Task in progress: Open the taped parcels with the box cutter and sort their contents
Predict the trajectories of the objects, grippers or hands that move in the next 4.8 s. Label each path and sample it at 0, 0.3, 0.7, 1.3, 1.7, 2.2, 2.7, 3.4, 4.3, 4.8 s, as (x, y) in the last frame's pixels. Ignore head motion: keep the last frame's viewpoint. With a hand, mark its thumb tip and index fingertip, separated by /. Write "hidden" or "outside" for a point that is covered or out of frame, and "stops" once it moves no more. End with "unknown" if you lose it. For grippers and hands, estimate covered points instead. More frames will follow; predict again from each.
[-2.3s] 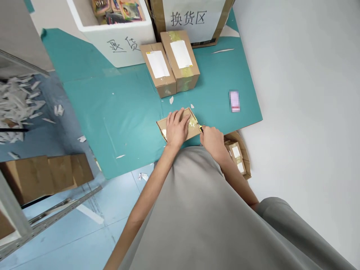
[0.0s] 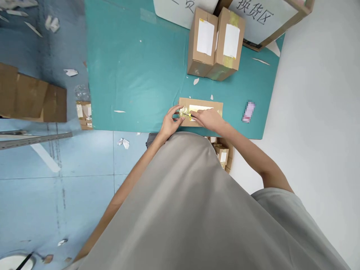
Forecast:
small taped cardboard parcel: (201, 113) (201, 113) (200, 113) (198, 114) (177, 113) (184, 114) (176, 112) (194, 109) (205, 107) (205, 106)
black and yellow box cutter: (191, 116) (190, 114) (188, 111) (205, 114) (184, 113) (211, 121) (227, 123) (224, 117) (197, 115) (191, 111)
left hand: (186, 116)/(183, 107) (186, 117)/(183, 107) (185, 116)/(182, 105) (180, 114)/(180, 105) (162, 102)/(156, 103) (171, 103)/(164, 105) (159, 100)/(153, 101) (173, 107)/(170, 108) (195, 100)/(188, 96) (192, 99)/(188, 96)
right hand: (193, 118)/(192, 114) (192, 116)/(190, 112) (194, 112)/(190, 113) (208, 116)/(204, 115) (191, 116)/(186, 116) (218, 123)/(211, 122) (224, 124)/(223, 124) (213, 111)/(217, 114) (198, 118)/(197, 113) (194, 116)/(191, 115)

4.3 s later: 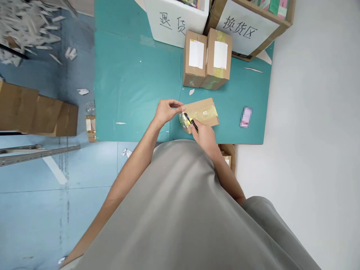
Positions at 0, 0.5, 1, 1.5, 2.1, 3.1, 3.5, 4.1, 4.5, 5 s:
small taped cardboard parcel: (200, 115) (200, 114) (201, 116) (201, 117) (194, 116) (187, 116) (187, 118) (176, 117) (163, 119) (175, 116)
black and yellow box cutter: (192, 123) (185, 120) (189, 128) (192, 135) (218, 120) (207, 121) (206, 124) (223, 127) (212, 125) (211, 131)
left hand: (189, 109)/(182, 106) (187, 109)/(182, 106) (185, 111)/(184, 108) (185, 110)/(185, 108) (180, 109)/(178, 103) (202, 122)/(203, 117) (203, 123)/(203, 118) (184, 124)/(185, 114) (143, 121)/(144, 112) (148, 118)/(150, 115)

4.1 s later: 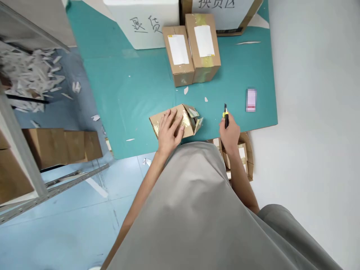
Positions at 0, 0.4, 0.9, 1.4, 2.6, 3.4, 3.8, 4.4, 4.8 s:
small taped cardboard parcel: (175, 122) (163, 126) (173, 121) (191, 125) (188, 125) (189, 122) (189, 121) (190, 129) (190, 129)
black and yellow box cutter: (226, 118) (216, 117) (216, 124) (216, 133) stops
green and pink product box: hidden hidden (190, 121) (190, 121) (190, 121) (191, 118) (187, 116) (168, 105) (166, 103)
left hand: (184, 127)/(183, 116) (145, 135)/(145, 126) (150, 130)/(152, 126) (178, 137)/(177, 124) (170, 128)/(173, 123) (178, 125)/(180, 118) (174, 128)/(175, 115) (148, 121)/(146, 95) (153, 122)/(145, 93)
right hand: (221, 119)/(223, 113) (214, 120)/(218, 115) (196, 111)/(193, 114) (207, 113)/(208, 104) (212, 120)/(213, 113) (203, 110)/(206, 91) (199, 112)/(204, 88) (199, 108)/(213, 75) (194, 104)/(201, 71)

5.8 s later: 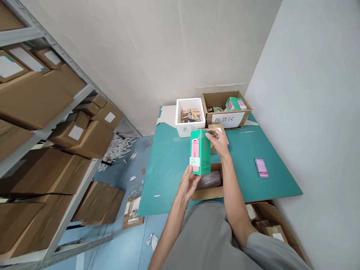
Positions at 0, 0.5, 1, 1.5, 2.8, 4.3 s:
green and pink product box: (200, 152) (199, 150) (203, 154) (199, 154) (200, 153) (188, 160)
left hand: (194, 165)/(193, 165) (200, 167)/(192, 164) (198, 170)/(191, 165) (195, 172)/(190, 168) (196, 172)/(190, 170) (179, 174)/(181, 174)
right hand: (205, 133)/(205, 131) (207, 134)/(208, 132) (205, 136)/(207, 133) (202, 138)/(206, 133) (203, 137)/(207, 130) (190, 146)/(193, 141)

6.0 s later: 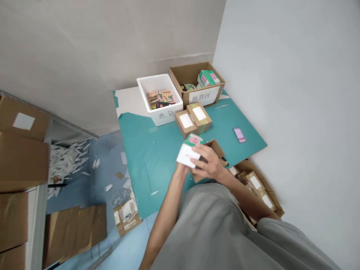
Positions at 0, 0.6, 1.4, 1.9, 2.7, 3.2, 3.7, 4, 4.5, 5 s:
small taped cardboard parcel: (209, 158) (209, 158) (209, 158) (209, 158) (209, 158) (204, 162) (190, 170) stops
green and pink product box: (190, 151) (214, 125) (213, 110) (203, 80) (188, 84) stops
white packing paper: (200, 159) (200, 159) (200, 159) (200, 159) (200, 159) (200, 159) (200, 159) (200, 159) (185, 170) (186, 173)
right hand: (189, 168)/(189, 162) (222, 120)/(218, 129) (220, 98)/(214, 98) (216, 82)/(208, 81) (220, 141)/(217, 145) (214, 150)/(212, 153) unknown

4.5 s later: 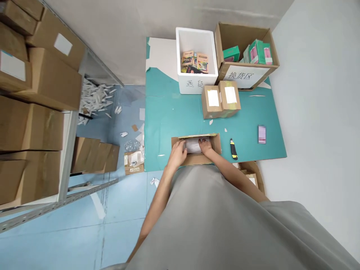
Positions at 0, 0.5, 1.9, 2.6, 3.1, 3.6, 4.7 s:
small taped cardboard parcel: (196, 149) (196, 149) hidden (195, 154) (195, 154) (200, 150) (194, 133)
white packing paper: (193, 146) (193, 150) (170, 152) (132, 158) (109, 141) hidden hidden
left hand: (185, 149)/(187, 140) (193, 156)/(192, 144) (165, 159)/(164, 151) (130, 162)/(130, 155) (121, 143)/(113, 141) (187, 157)/(185, 152) (184, 146)/(181, 145)
right hand: (202, 146)/(200, 140) (201, 152)/(197, 148) unknown

